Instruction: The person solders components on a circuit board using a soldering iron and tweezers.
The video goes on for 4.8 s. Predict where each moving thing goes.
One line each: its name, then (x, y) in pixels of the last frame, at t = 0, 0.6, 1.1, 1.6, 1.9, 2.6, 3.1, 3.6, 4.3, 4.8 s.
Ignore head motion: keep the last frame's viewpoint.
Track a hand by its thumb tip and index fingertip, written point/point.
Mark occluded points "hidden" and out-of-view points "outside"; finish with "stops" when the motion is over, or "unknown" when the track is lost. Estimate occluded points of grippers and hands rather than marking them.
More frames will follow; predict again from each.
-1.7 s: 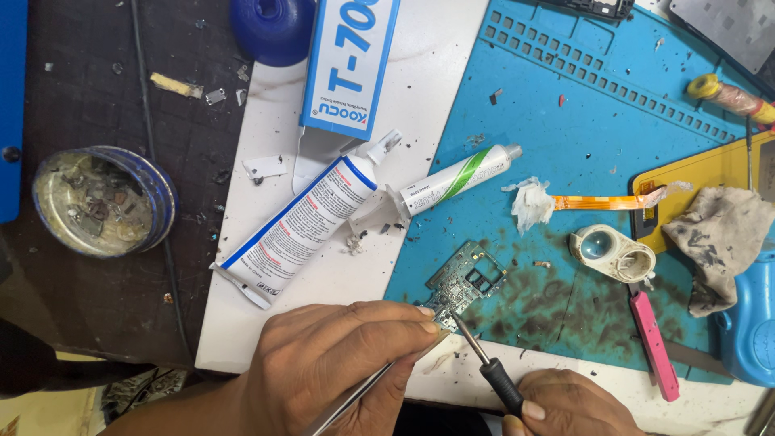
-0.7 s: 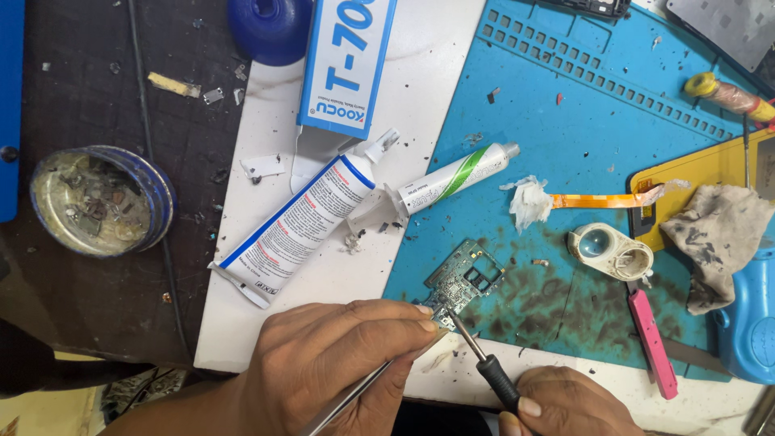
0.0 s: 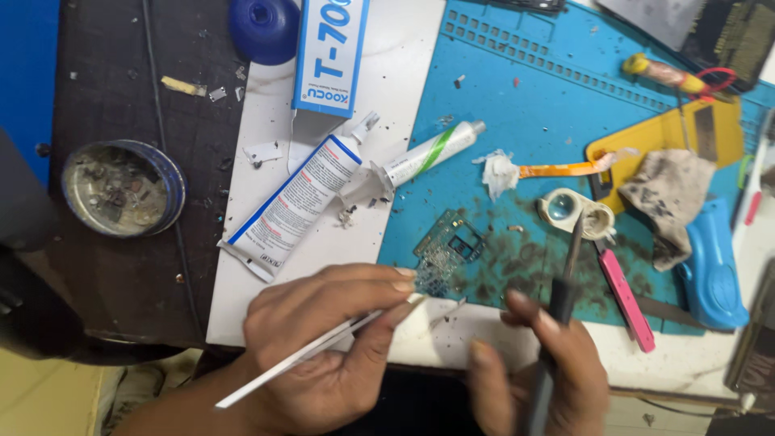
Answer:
black-handled soldering iron: (558, 309) (525, 280) (489, 359) (482, 360) stops
metal tweezers: (317, 346) (311, 356) (357, 350) (367, 351) stops
small green circuit board: (446, 252) (424, 261) stops
left hand: (399, 305)/(393, 288) (394, 315)/(385, 301) (409, 311)/(410, 293) (413, 317)/(411, 298) stops
right hand: (479, 343)/(552, 319) (452, 311)/(511, 273) (488, 377)/(516, 368) (479, 376)/(504, 368) (481, 375)/(505, 369) (480, 380)/(502, 371) (478, 381)/(500, 371) (480, 379)/(499, 371) (476, 386)/(494, 369) (474, 384)/(495, 370)

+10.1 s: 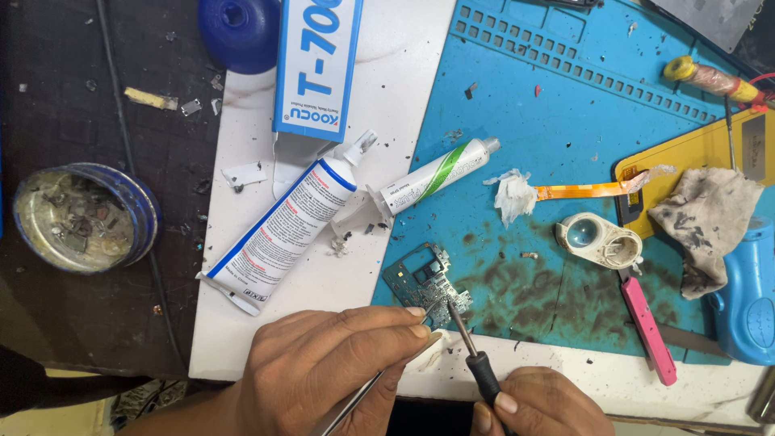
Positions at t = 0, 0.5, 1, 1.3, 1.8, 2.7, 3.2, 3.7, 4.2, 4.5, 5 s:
black-handled soldering iron: (486, 378) (485, 378) (486, 379) (486, 380) (487, 380) (486, 420) outside hidden hidden hidden hidden
metal tweezers: (362, 390) (364, 391) (364, 391) (363, 390) (363, 388) (283, 347) outside outside outside outside outside
left hand: (412, 353)/(412, 337) (414, 349)/(414, 333) (415, 350)/(414, 333) (412, 353)/(410, 338) (414, 348)/(413, 331) (365, 327)/(353, 304) outside outside outside outside outside
right hand: (478, 395)/(500, 389) (480, 398)/(499, 388) (478, 396)/(502, 392) (478, 397)/(502, 393) (479, 395)/(504, 393) (476, 378)/(499, 376) (460, 375)/(470, 374) unknown

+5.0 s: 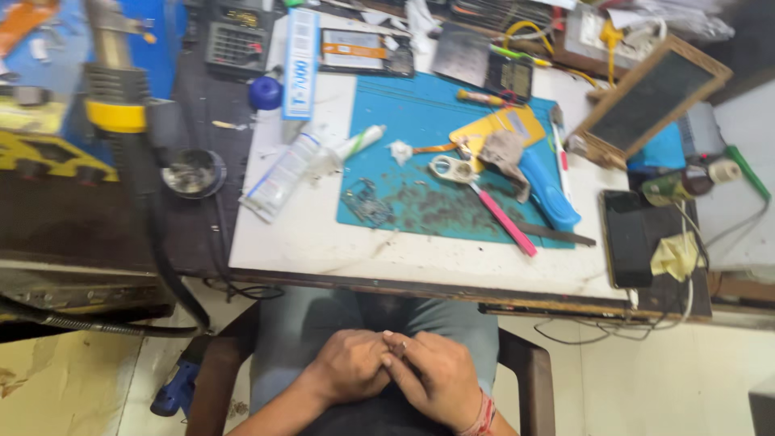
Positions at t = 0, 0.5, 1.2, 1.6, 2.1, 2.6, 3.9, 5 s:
metal tweezers: (397, 345) (555, 322) (519, 250) (516, 245) (512, 246) (505, 246) (512, 250) (490, 223)
left hand: (397, 359)/(391, 352) (442, 361)/(431, 354) (417, 221)/(402, 189) (417, 221)/(404, 191) (415, 221)/(403, 192) (413, 220)/(402, 192) (412, 223)/(399, 197) (434, 240)/(420, 197)
right hand: (386, 358)/(387, 335) (552, 324)/(564, 315) (512, 246)/(521, 236) (506, 240)/(516, 229) (502, 241)/(512, 230) (497, 241)/(508, 230) (506, 244)/(512, 237) (485, 217)/(482, 222)

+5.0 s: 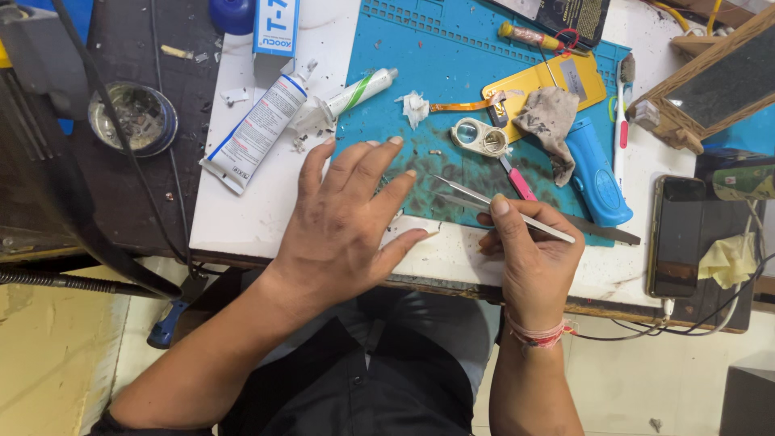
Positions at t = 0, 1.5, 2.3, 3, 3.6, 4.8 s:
metal tweezers: (506, 211) (524, 216) (484, 249) (463, 249) (436, 256) (441, 254)
left hand: (424, 238)/(406, 177) (443, 261)/(421, 197) (442, 247)/(407, 204) (391, 198)/(384, 179) (393, 211)/(391, 183) (387, 206)/(381, 184)
right hand: (500, 203)/(494, 206) (518, 203)/(510, 213) (468, 242)/(482, 223) (450, 246)/(459, 232) (434, 262)/(422, 247) (425, 244)/(440, 232)

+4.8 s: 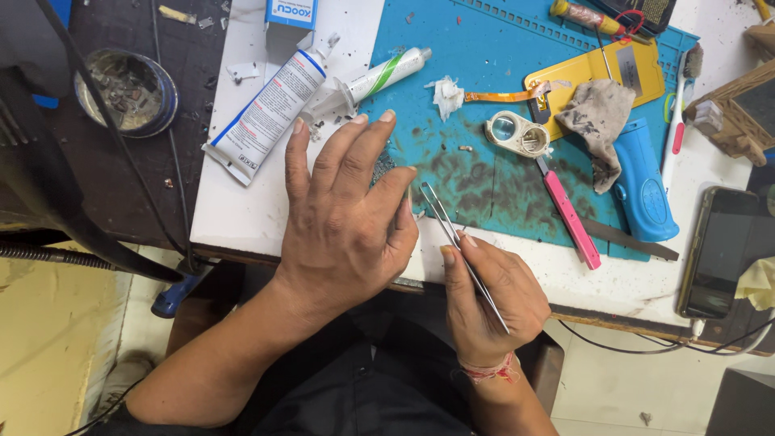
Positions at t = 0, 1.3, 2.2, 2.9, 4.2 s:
metal tweezers: (465, 258) (464, 249) (506, 277) (530, 283) (467, 266)
left hand: (409, 202)/(405, 177) (414, 217)/(414, 186) (416, 219)/(426, 186) (429, 224)/(402, 219) (410, 215)/(411, 181)
right hand: (448, 245)/(466, 235) (464, 269)/(449, 251) (487, 265)/(508, 264) (503, 273)/(531, 265) (471, 278)/(447, 262)

